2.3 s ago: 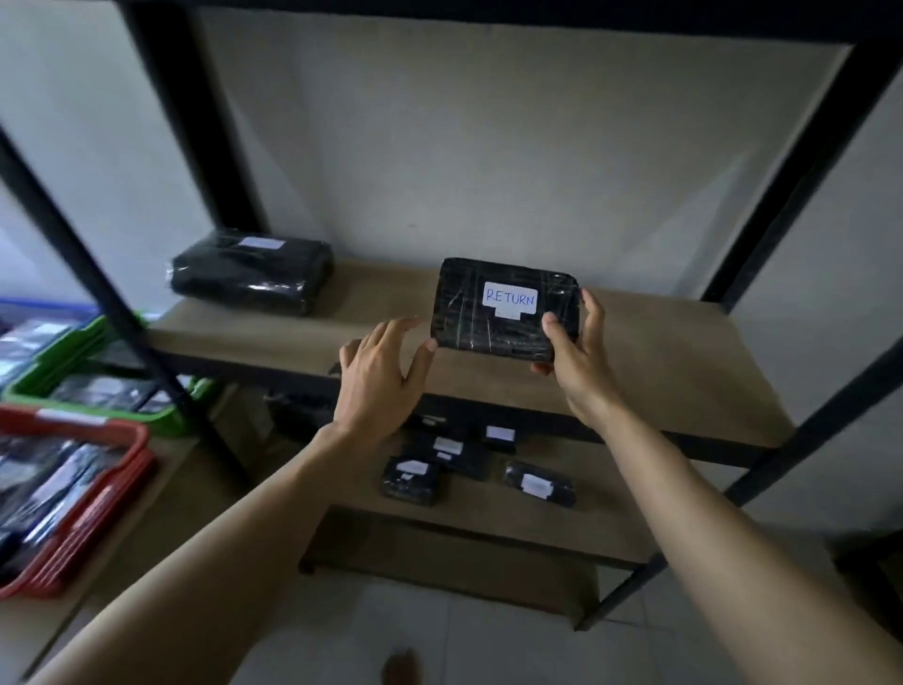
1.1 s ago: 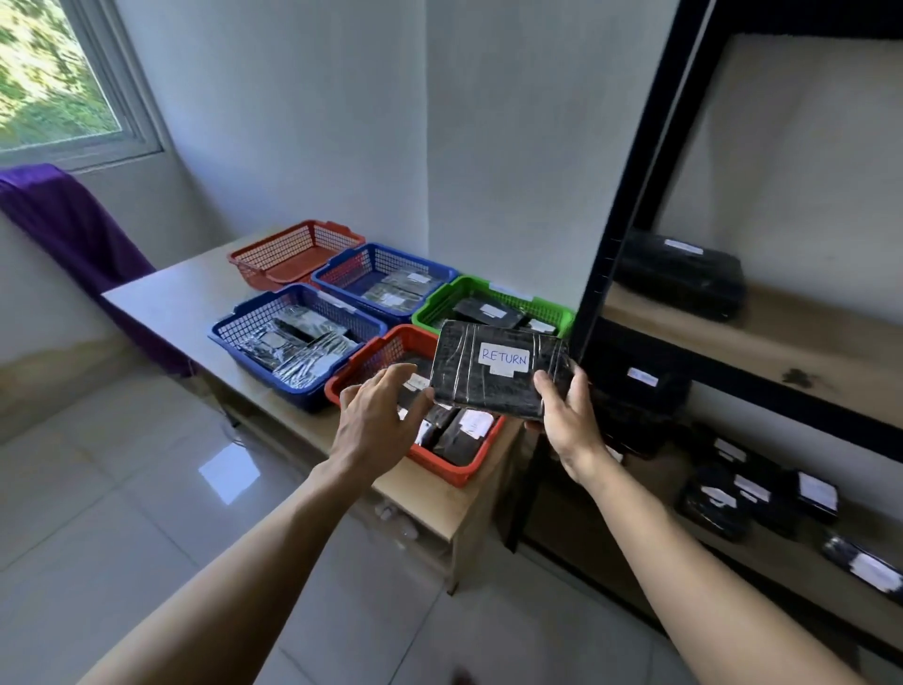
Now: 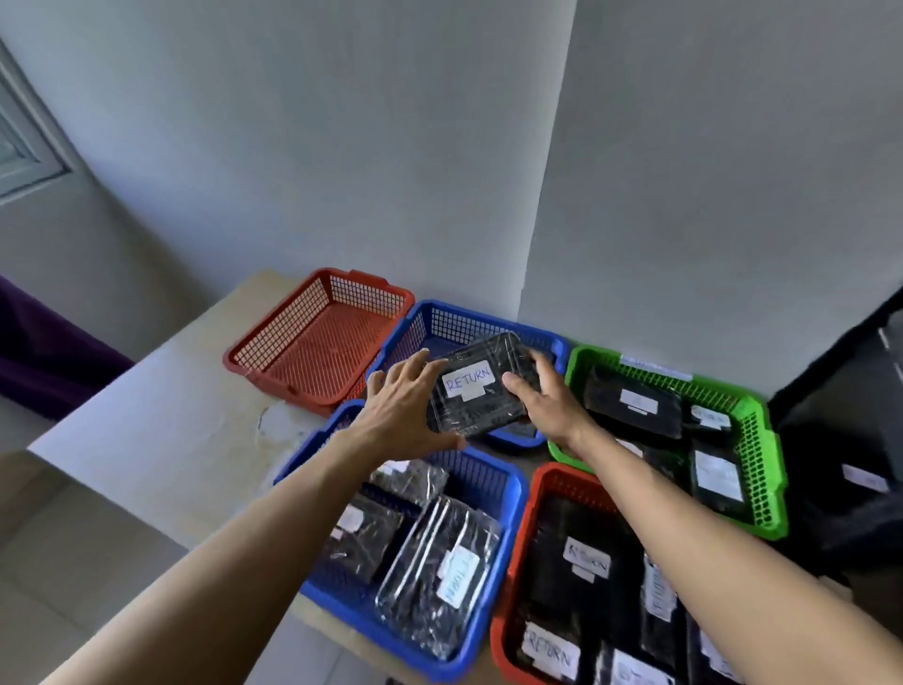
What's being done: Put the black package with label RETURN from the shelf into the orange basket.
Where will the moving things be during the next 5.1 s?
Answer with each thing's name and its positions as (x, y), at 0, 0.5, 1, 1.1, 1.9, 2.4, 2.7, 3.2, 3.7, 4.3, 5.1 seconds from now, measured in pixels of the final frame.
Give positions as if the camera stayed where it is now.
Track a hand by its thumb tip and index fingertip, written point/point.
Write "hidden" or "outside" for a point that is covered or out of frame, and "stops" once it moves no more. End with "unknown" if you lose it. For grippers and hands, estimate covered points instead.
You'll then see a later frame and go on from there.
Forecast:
wide flat black RETURN package: (483, 384) (449, 338) (433, 362) (426, 359) stops
left hand: (466, 442)/(446, 353) (446, 374)/(426, 326) (447, 382)/(414, 361) (447, 381)/(415, 371) (533, 454)/(526, 420) (721, 562)/(702, 512) outside/(861, 649) outside (886, 670)/(863, 638) (841, 643)/(824, 604) (872, 576)/(865, 535)
right hand: (496, 372)/(511, 350) (478, 323)/(502, 312) (500, 377)/(516, 367) (496, 383)/(513, 372) (565, 470)/(578, 431) (743, 574)/(739, 518) outside outside (894, 633)/(886, 603) (841, 619)/(837, 582) outside

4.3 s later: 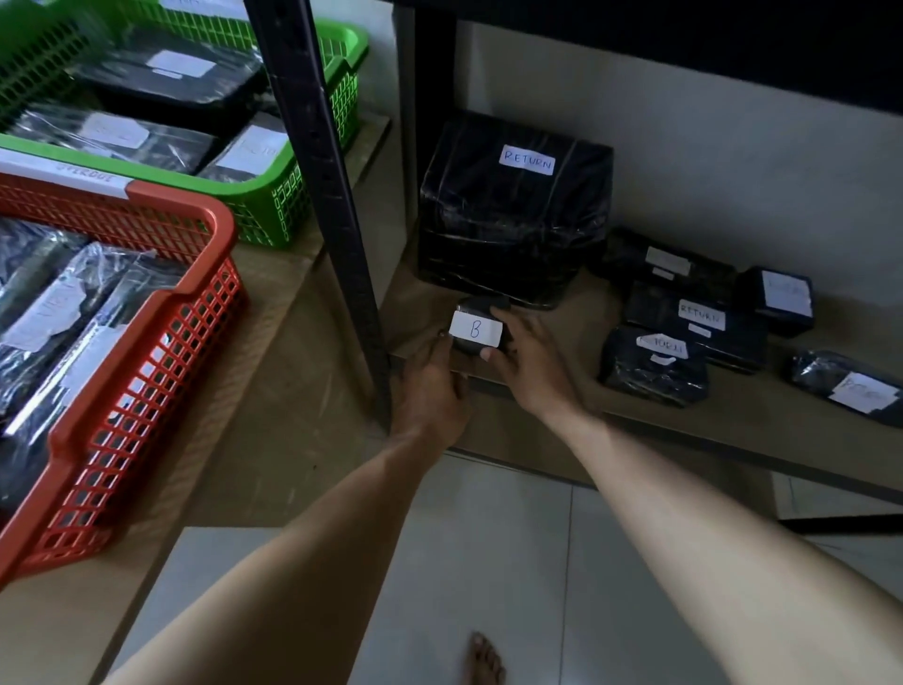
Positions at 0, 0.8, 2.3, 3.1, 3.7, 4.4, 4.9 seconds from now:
small black RETURN package: (655, 364) (655, 364) (654, 364) (610, 432) hidden outside outside
left hand: (457, 373)/(453, 333) (480, 271)/(476, 214) (629, 386)/(623, 365) (544, 452)/(537, 360) unknown
right hand: (483, 351)/(493, 311) (576, 226)/(617, 222) (644, 380)/(710, 340) (596, 500)/(658, 390) unknown

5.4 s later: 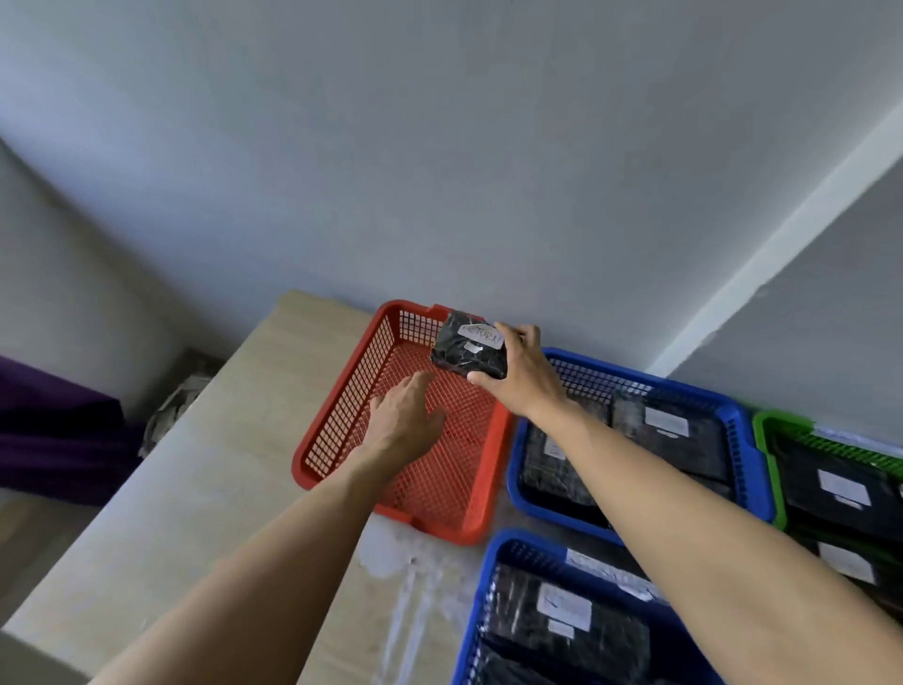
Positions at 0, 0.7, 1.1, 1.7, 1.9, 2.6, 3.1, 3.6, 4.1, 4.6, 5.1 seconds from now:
small black RETURN package: (470, 346) (470, 367) (479, 372) stops
left hand: (445, 403)/(431, 369) (448, 393)/(439, 363) (465, 399)/(454, 368) (655, 570)/(647, 503) outside/(796, 624) outside unknown
right hand: (467, 374)/(501, 322) (474, 389)/(493, 354) (487, 393)/(510, 350) (702, 578)/(694, 498) outside/(834, 605) outside unknown

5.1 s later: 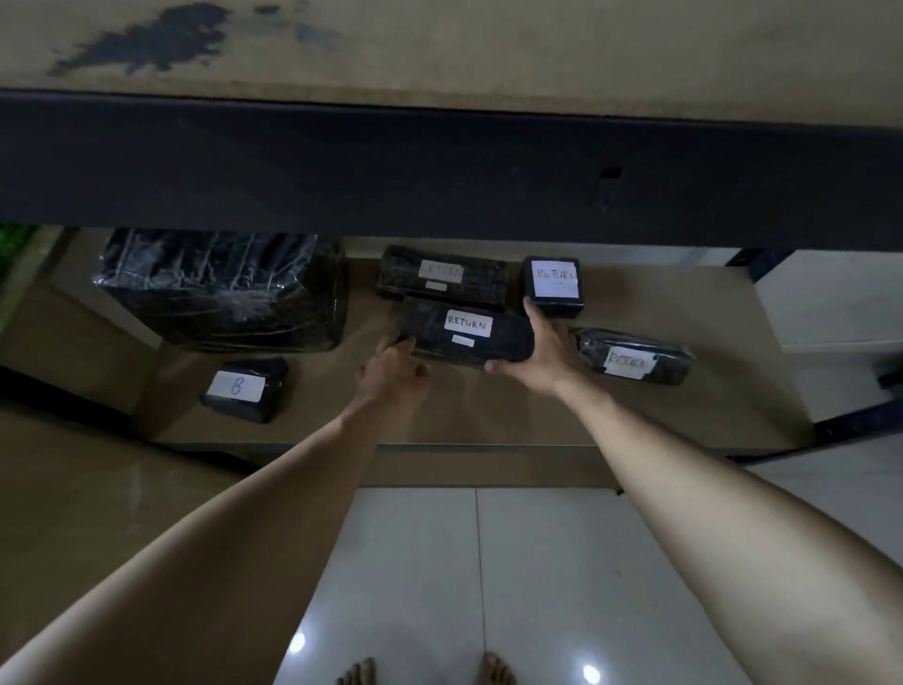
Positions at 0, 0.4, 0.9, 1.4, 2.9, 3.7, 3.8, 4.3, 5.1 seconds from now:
long flat black RETURN package: (467, 332) (456, 350) (434, 420) outside hidden outside outside outside outside
left hand: (424, 365)/(415, 345) (409, 405)/(411, 370) (361, 485)/(350, 421) outside unknown
right hand: (486, 368)/(529, 297) (495, 388)/(518, 332) (462, 501)/(497, 417) outside/(52, 485) unknown

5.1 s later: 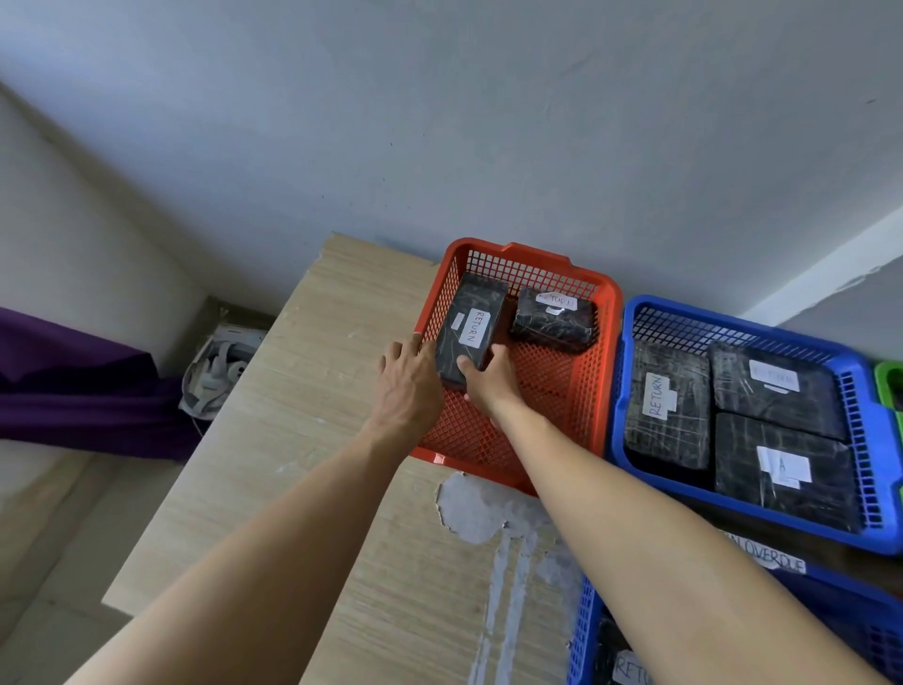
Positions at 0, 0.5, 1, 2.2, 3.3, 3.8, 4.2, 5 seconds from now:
left hand: (426, 366)/(430, 341) (476, 382)/(469, 354) (638, 447)/(627, 402) outside outside outside outside outside
right hand: (455, 357)/(484, 347) (504, 382)/(523, 354) (651, 447)/(658, 407) outside outside outside outside outside

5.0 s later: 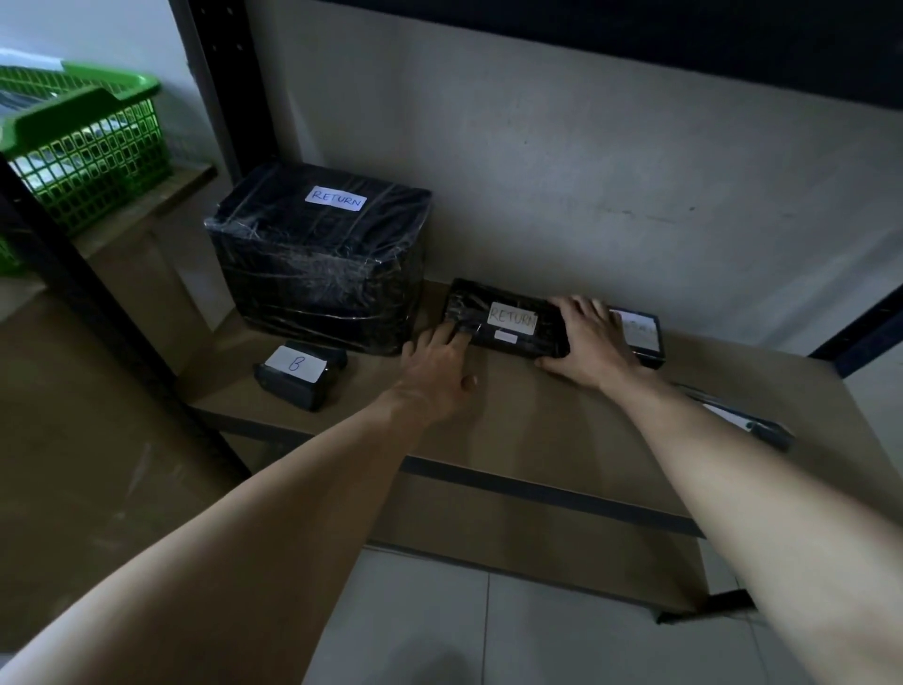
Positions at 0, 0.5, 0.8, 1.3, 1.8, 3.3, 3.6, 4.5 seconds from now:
long narrow black RETURN package: (508, 322) (491, 377) (210, 384) hidden hidden outside outside outside
left hand: (475, 375)/(469, 321) (430, 423)/(422, 354) outside unknown
right hand: (537, 360)/(551, 296) (529, 460)/(560, 366) (205, 617)/(381, 349) unknown

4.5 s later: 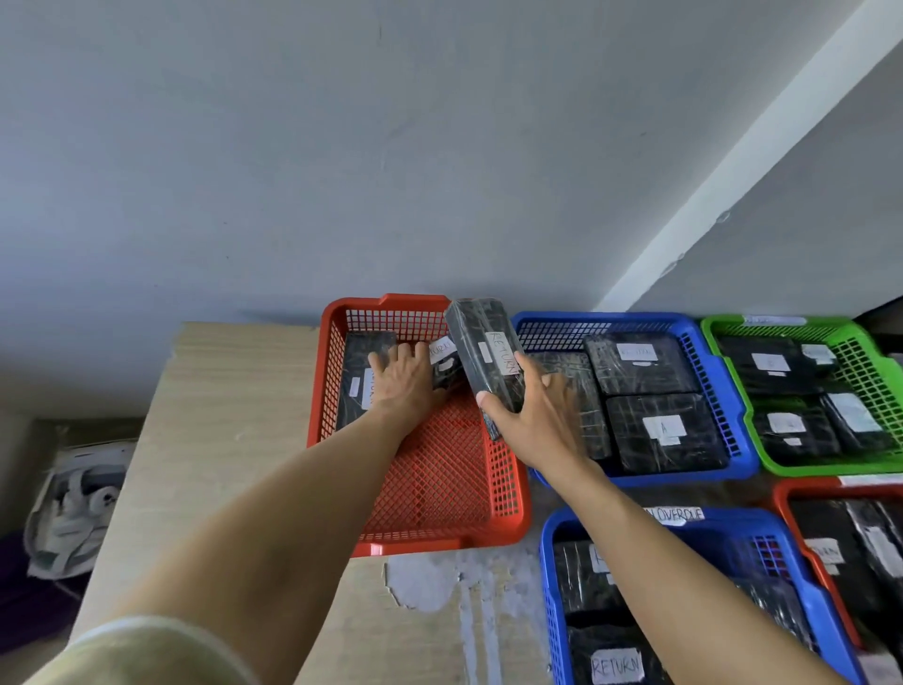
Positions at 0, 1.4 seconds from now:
small black RETURN package: (443, 362) (384, 499)
long narrow black RETURN package: (487, 356) (433, 380)
left hand: (447, 390)/(424, 352) (368, 503)/(381, 463)
right hand: (484, 390)/(522, 349) (410, 412)/(447, 375)

